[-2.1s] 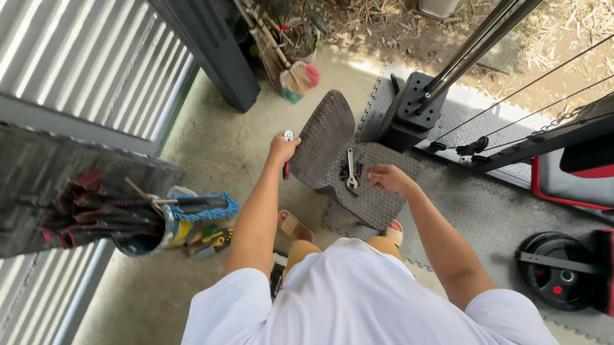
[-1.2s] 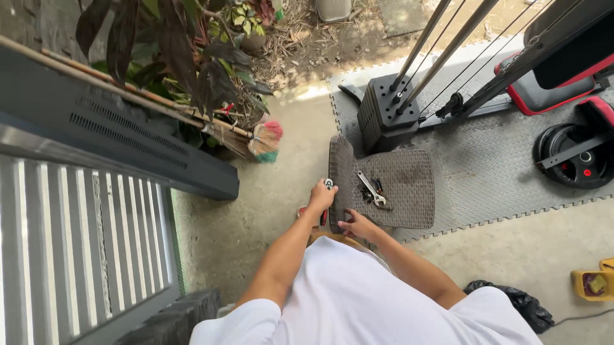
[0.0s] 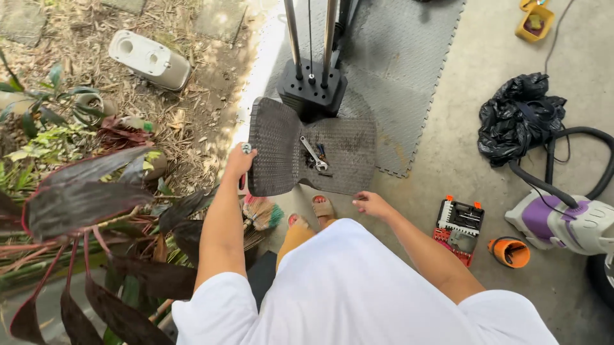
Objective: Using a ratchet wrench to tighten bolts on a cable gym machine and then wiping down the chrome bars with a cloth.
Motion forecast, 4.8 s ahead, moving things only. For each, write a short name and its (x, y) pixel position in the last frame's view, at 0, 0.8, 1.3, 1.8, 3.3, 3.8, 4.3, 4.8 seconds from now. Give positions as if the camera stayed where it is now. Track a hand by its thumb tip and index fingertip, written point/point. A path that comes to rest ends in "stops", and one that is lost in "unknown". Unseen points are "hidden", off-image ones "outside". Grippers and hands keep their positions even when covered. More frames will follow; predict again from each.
ratchet wrench with red and black handle: (244, 167) (231, 154) (218, 139) (250, 114) outside outside outside hidden
brown woven plastic chair: (307, 150) (299, 158) (285, 152) (261, 138) stops
left hand: (257, 150)/(249, 145) (247, 142)/(243, 136) (234, 129)/(229, 122) (259, 108)/(253, 100) outside outside outside unknown
right hand: (353, 201)/(354, 195) (348, 190)/(351, 185) (363, 184)/(366, 179) (374, 180)/(375, 176) outside outside outside unknown

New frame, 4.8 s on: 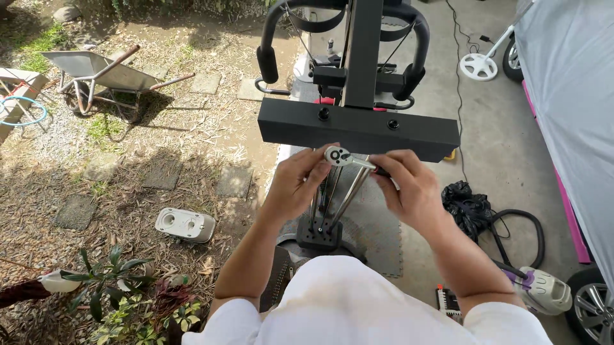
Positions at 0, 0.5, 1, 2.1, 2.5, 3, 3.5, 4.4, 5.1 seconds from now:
ratchet wrench with red and black handle: (363, 163) (360, 96) (360, 85) (356, 90) (353, 108) (355, 112) (356, 119) (351, 131) (364, 86)
left hand: (330, 161)/(335, 144) (325, 100)/(325, 96) (329, 105)/(325, 72) (327, 112)/(321, 110) (329, 116)/(318, 113) (328, 113)/(316, 111) (330, 113)/(320, 113) (330, 112)/(323, 112) (331, 107)/(322, 111)
right hand: (373, 175)/(373, 158) (375, 106)/(374, 89) (370, 91)/(361, 76) (369, 93)/(362, 75) (363, 126)/(363, 102) (365, 132)/(369, 110) (355, 151)/(360, 129) (349, 160)/(358, 138) (383, 93)/(388, 77)

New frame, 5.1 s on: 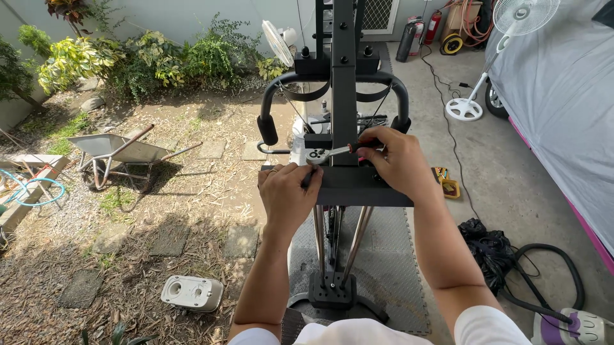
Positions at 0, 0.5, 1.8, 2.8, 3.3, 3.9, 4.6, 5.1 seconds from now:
ratchet wrench with red and black handle: (345, 149) (349, 152) (340, 188) (339, 189) (345, 186) (345, 181) (356, 159) (354, 156)
right hand: (363, 154)/(365, 141) (368, 154)/(368, 141) (344, 206)/(353, 190) (344, 205)/(351, 190) (350, 204)/(358, 190) (351, 202)/(357, 189) (372, 164)/(375, 152) (370, 160)/(372, 146)

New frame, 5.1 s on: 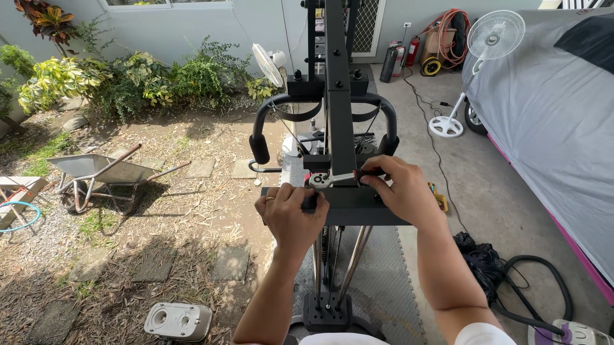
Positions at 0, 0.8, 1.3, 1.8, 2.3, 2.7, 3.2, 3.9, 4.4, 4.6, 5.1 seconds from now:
ratchet wrench with red and black handle: (350, 176) (343, 219) (356, 236) (358, 227) (354, 205) (355, 230) (346, 236) (353, 212) (344, 216) (349, 187) (345, 184)
left hand: (322, 195)/(312, 197) (323, 202)/(312, 204) (326, 224)/(315, 226) (326, 225)/(316, 226) (326, 224)/(316, 225) (326, 222)/(314, 221) (322, 223)/(313, 225) (321, 227)/(312, 225) (320, 214)/(311, 212) (319, 206)/(310, 204) (316, 198)/(307, 197)
right hand: (366, 180)/(367, 167) (349, 240)/(356, 218) (365, 253)/(367, 233) (367, 246)/(369, 228) (368, 210)/(369, 195) (364, 243)/(366, 226) (356, 264)/(356, 239) (374, 216)/(378, 200) (354, 235)/(365, 221) (361, 189)/(371, 179) (359, 188)/(367, 176)

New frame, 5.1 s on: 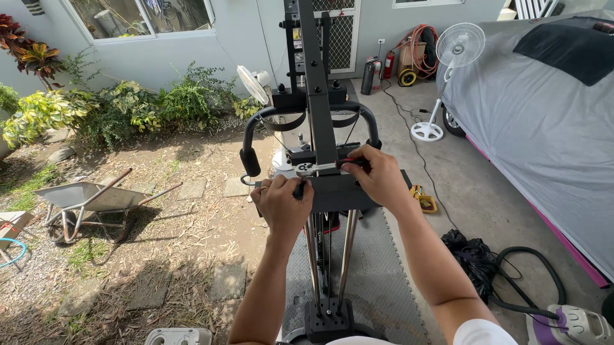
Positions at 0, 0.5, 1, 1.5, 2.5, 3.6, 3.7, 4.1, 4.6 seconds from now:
ratchet wrench with red and black handle: (331, 166) (331, 163) (334, 197) (334, 208) (332, 194) (334, 197) (339, 209) (335, 199) (335, 197)
left hand: (308, 183)/(300, 184) (310, 181)/(301, 181) (309, 207)/(301, 205) (309, 218)/(300, 216) (311, 219)/(304, 219) stops
right hand: (344, 167)/(349, 158) (344, 165)/(350, 155) (354, 209)/(359, 195) (354, 219)/(355, 203) (354, 189)/(350, 177) (353, 195)/(351, 181) (359, 213)/(355, 197) (358, 196)/(353, 180) (360, 194)/(354, 179)

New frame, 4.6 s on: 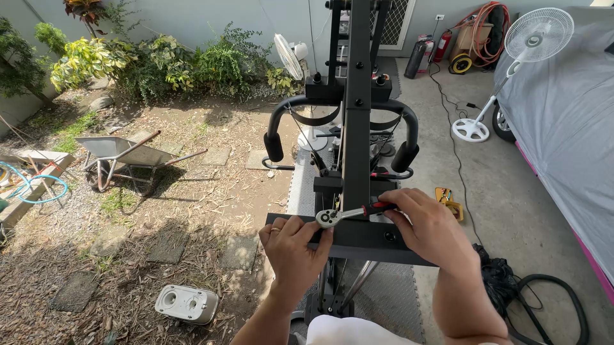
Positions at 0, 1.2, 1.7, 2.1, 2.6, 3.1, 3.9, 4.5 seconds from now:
ratchet wrench with red and black handle: (359, 212) (358, 209) (362, 216) (357, 248) (360, 227) (360, 202) (355, 225) (353, 222)
left hand: (331, 228)/(322, 225) (331, 229)/(322, 228) (337, 237)/(318, 219) (333, 253)/(314, 224) (324, 228)/(316, 226) (322, 226)/(318, 217) (317, 219)/(325, 213) (316, 219)/(321, 215)
right hand: (388, 213)/(384, 195) (388, 207)/(381, 191) (396, 220)/(390, 202) (385, 284)/(373, 260) (393, 246)/(383, 225) (390, 201)/(380, 185) (380, 251)/(368, 229) (385, 248)/(369, 220)

